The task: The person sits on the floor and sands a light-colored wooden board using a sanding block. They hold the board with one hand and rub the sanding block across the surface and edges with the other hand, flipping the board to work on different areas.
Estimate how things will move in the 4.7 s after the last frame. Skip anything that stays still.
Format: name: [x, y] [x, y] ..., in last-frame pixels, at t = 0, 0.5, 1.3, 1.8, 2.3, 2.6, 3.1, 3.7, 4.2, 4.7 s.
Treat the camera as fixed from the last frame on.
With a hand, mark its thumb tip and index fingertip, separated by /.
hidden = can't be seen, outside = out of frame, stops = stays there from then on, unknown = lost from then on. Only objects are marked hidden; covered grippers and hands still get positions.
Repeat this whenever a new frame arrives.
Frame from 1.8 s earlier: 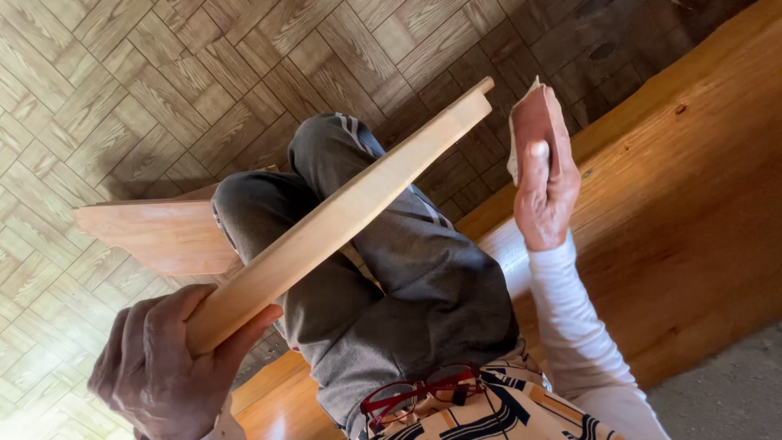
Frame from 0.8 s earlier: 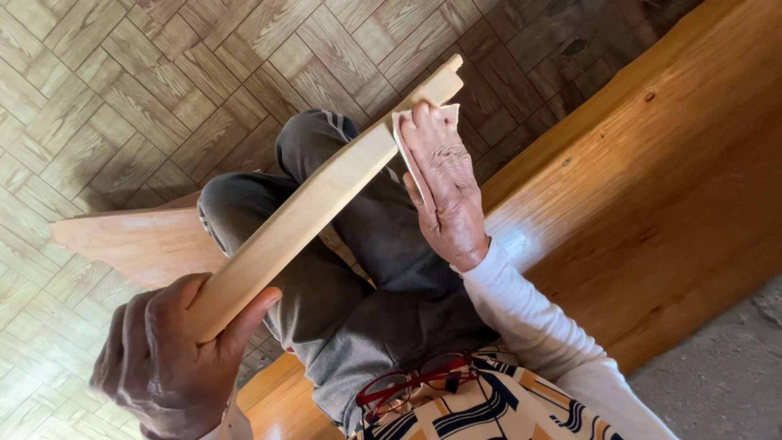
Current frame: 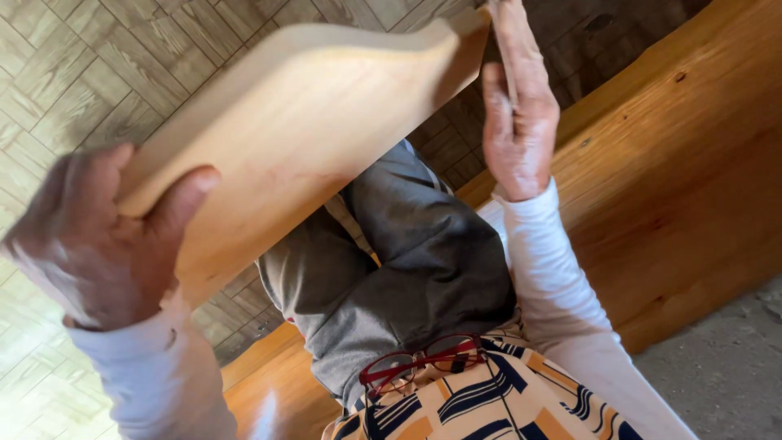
light wooden board with scalloped edge: [299, 137] [253, 126] [293, 138] [315, 142] [314, 152] [329, 164] [327, 159] [344, 161] [350, 162] [349, 169]
reddish sandpaper block: [499, 43] [499, 60] [491, 73] [532, 91] [504, 106] [444, 88] [445, 108] [462, 113] [473, 141] [484, 143]
left hand: [205, 180]/[135, 157] [129, 110]/[99, 123] [214, 188]/[134, 165] [244, 225]/[162, 212] [252, 238]/[169, 223] [274, 242]/[192, 232] [259, 237]/[179, 229] [290, 256]/[209, 245] [295, 265]/[214, 253] [293, 265]/[213, 252]
right hand: [493, 65]/[504, 12] [488, 50]/[493, 18] [484, 79]/[497, 29] [524, 109]/[534, 57] [475, 149]/[473, 104] [437, 129]/[437, 78] [442, 145]/[439, 97] [455, 128]/[469, 90] [469, 157]/[464, 117] [492, 157]/[478, 119]

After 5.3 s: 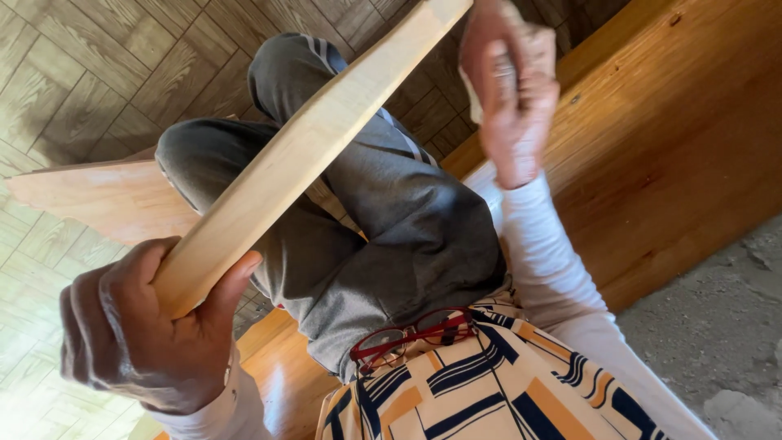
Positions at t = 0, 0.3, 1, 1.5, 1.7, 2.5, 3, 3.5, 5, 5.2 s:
light wooden board with scalloped edge: [308, 147] [290, 139] [322, 149] [309, 222] [305, 219] [294, 224] [258, 247] [243, 263] [233, 268] [233, 264]
reddish sandpaper block: [484, 61] [466, 86] [459, 75] [550, 61] [507, 88] [489, 82] [475, 77] [470, 132] [510, 108] [451, 200]
left hand: [254, 257]/[166, 248] [232, 245]/[141, 235] [270, 256]/[182, 246] [302, 315]/[267, 284] [319, 333]/[280, 290] [298, 294]/[296, 294] [284, 310]/[292, 293] [290, 311]/[295, 299] [293, 309]/[289, 303] [293, 304]/[286, 299]
right hand: [487, 56]/[485, 40] [473, 79]/[446, 66] [452, 93]/[462, 45] [543, 71]/[538, 44] [501, 102]/[499, 93] unknown

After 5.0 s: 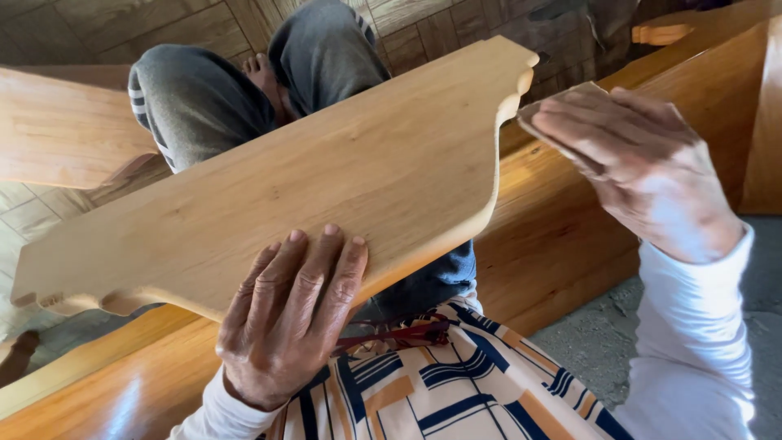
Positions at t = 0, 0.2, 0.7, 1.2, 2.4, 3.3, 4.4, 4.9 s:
light wooden board with scalloped edge: [299, 196] [301, 191] [308, 190] [310, 192] [316, 186] [321, 185] stops
reddish sandpaper block: [568, 122] [528, 177] [505, 201] [526, 158] [518, 201] [523, 156] [514, 202] [521, 164]
left hand: [352, 252]/[355, 243] [352, 247]/[353, 238] [348, 247]/[354, 237] [357, 246]/[359, 240] [351, 240]/[356, 234] [355, 240]/[360, 238] [357, 237]/[359, 229] [360, 235]/[360, 230]
right hand: [584, 142]/[541, 125] [516, 220]/[515, 199] [491, 233]/[476, 210] [512, 204]/[496, 173] [501, 238]/[492, 207] [508, 204]/[496, 172] [496, 232]/[475, 209] [519, 201]/[506, 174]

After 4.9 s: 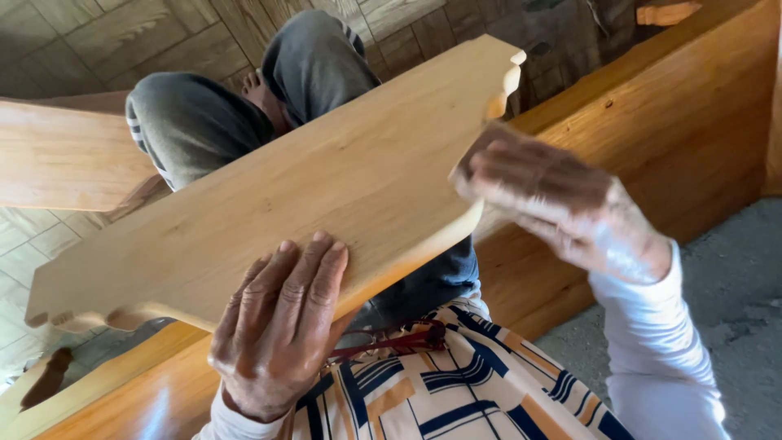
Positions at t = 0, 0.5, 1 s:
light wooden board with scalloped edge: [299, 205] [316, 189] [322, 190]
reddish sandpaper block: [499, 171] [612, 85] [591, 8]
right hand: [503, 207]/[481, 183] [648, 107]/[641, 105] [607, 25]/[613, 4]

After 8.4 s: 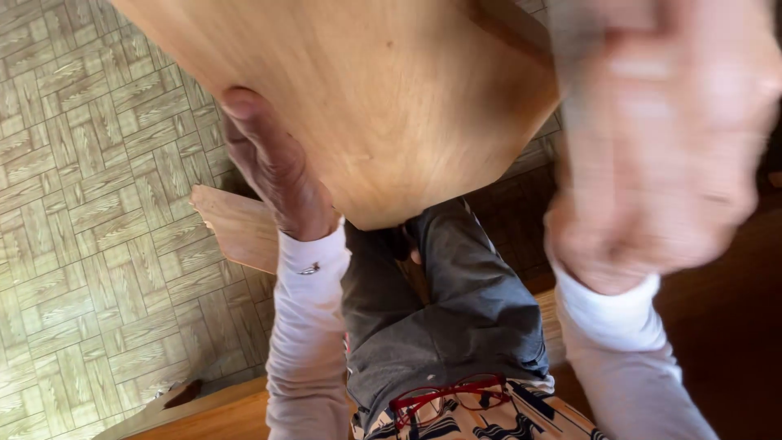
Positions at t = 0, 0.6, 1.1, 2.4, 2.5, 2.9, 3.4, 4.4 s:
light wooden board with scalloped edge: [367, 86] [255, 90] [245, 96] [262, 127] [264, 131] [258, 164] [258, 171] [213, 190]
reddish sandpaper block: [580, 79] [394, 96] [376, 92] [476, 115] [477, 114] [479, 136] [507, 120] [403, 148]
left hand: [230, 108]/[238, 44] [233, 182]/[221, 122] [225, 182]/[232, 125] [245, 212]/[265, 198] [237, 220]/[236, 180] [221, 241]/[191, 201] [192, 252]/[177, 185] [170, 264]/[150, 215]
right hand: [644, 137]/[601, 79] [404, 135]/[395, 53] [401, 98]/[372, 46] [460, 147]/[448, 97] [459, 149]/[450, 100] [473, 179]/[457, 117] [505, 162]/[505, 89] [402, 181]/[376, 129]

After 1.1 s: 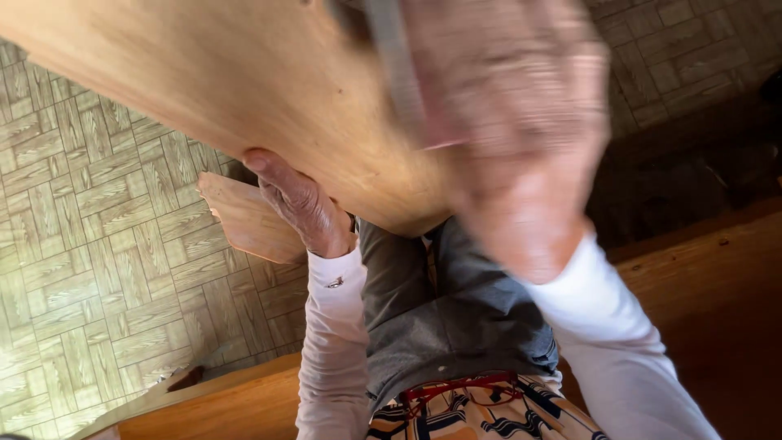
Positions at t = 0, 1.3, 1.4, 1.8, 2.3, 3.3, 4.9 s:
light wooden board with scalloped edge: [269, 79] [282, 115] [285, 118] [279, 152] [281, 158] [232, 177] [273, 255]
reddish sandpaper block: [418, 73] [517, 103] [518, 102] [520, 125] [554, 107] [436, 136] [405, 170]
left hand: [248, 168]/[253, 111] [262, 202]/[282, 188] [255, 208]/[254, 168] [240, 230]/[209, 188] [215, 238]/[196, 170] [189, 251]/[167, 201] [149, 381]/[138, 336]
right hand: [443, 81]/[417, 23] [497, 137]/[488, 83] [496, 138]/[489, 86] [511, 171]/[496, 105] [551, 152]/[553, 74] [433, 171]/[409, 116] [403, 183]/[371, 157]

